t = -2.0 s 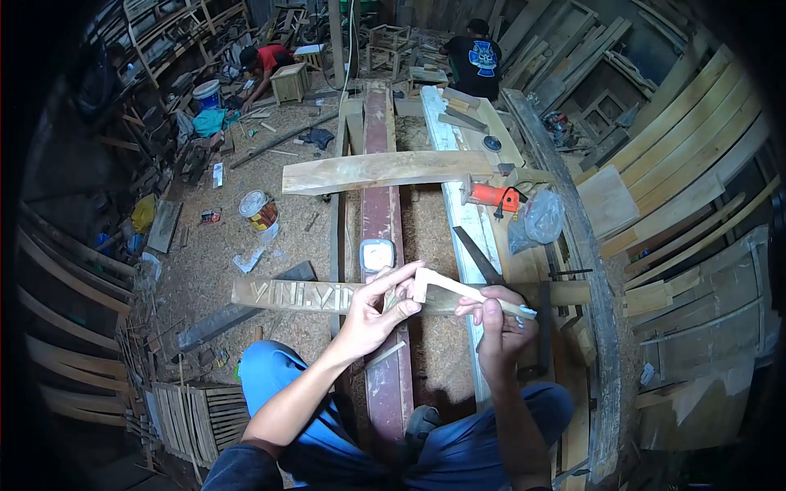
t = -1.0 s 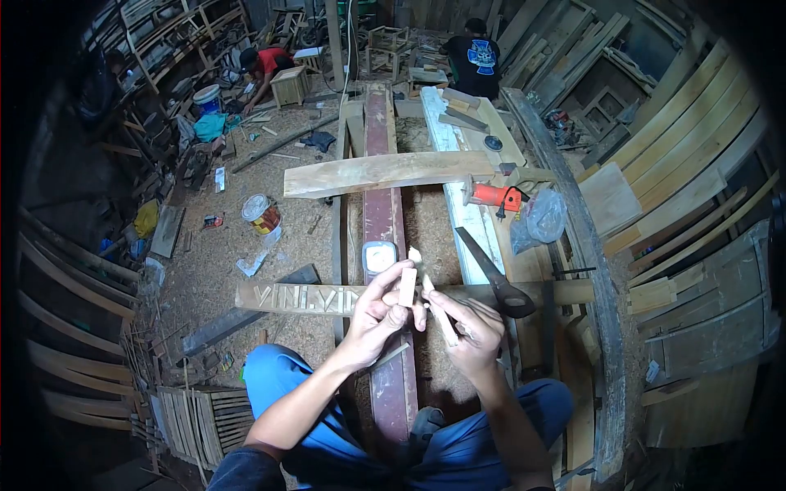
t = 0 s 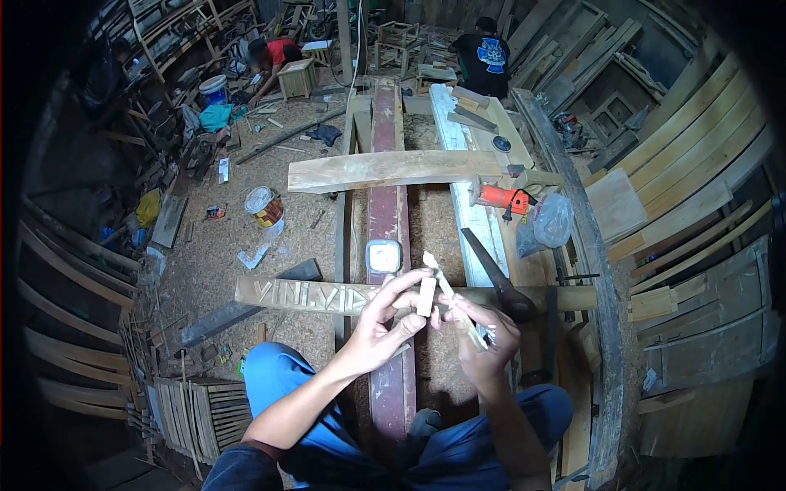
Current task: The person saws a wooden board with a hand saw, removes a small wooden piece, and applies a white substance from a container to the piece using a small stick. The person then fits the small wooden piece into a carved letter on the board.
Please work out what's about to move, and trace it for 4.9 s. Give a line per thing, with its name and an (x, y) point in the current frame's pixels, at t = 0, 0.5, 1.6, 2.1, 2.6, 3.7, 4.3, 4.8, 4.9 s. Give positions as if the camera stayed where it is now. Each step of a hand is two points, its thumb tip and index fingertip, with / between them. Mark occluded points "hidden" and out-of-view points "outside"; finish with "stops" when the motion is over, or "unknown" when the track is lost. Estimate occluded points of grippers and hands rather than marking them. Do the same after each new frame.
small wooden piece: (426, 296) (428, 297) (424, 290) (419, 280) (426, 284) (433, 294) stops
thin wooden applicator stick: (453, 301) (442, 302) (445, 303) (483, 283) (491, 290) (493, 294) (492, 299) stops
left hand: (425, 318)/(425, 265) (434, 318)/(423, 266) (431, 310)/(422, 262) (427, 301)/(416, 258) (432, 307)/(421, 260) (434, 315)/(430, 271) stops
right hand: (454, 310)/(454, 297) (436, 308)/(441, 291) (439, 306)/(442, 288) (476, 284)/(482, 277) (487, 291)/(488, 284) (473, 293)/(476, 284) (470, 300)/(473, 290) (482, 298)/(485, 289) (473, 303)/(474, 295)

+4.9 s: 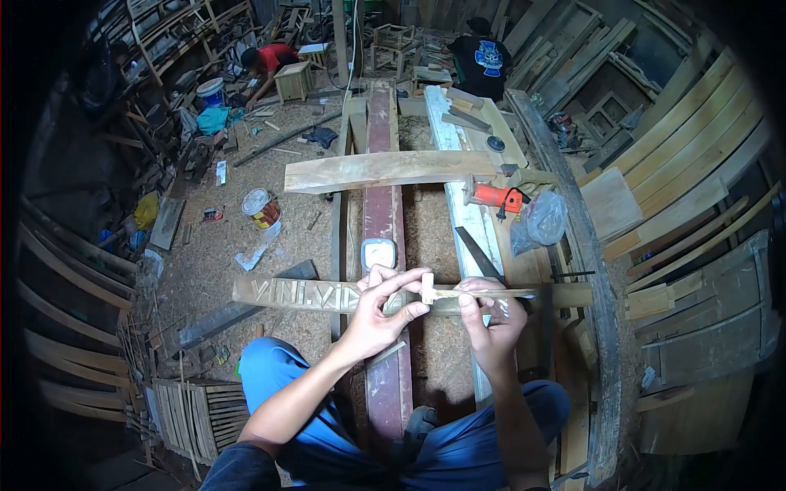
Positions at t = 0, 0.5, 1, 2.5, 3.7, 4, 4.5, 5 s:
small wooden piece: (427, 288) (431, 292) (436, 294) (435, 299) (438, 300) (437, 303) stops
thin wooden applicator stick: (484, 293) (485, 287) (494, 285) (493, 296) (497, 303) (501, 299) (499, 305) (493, 316)
left hand: (428, 309)/(425, 266) (431, 311)/(430, 268) (435, 315)/(433, 272) (433, 320)/(434, 276) (434, 323)/(434, 278) (436, 327)/(437, 281) stops
right hand: (463, 294)/(464, 286) (471, 287)/(470, 280) (481, 288)/(481, 281) (473, 296)/(477, 287) (481, 298)/(488, 294) (489, 295)/(492, 290) (484, 301)/(487, 296) (477, 313)/(480, 306)

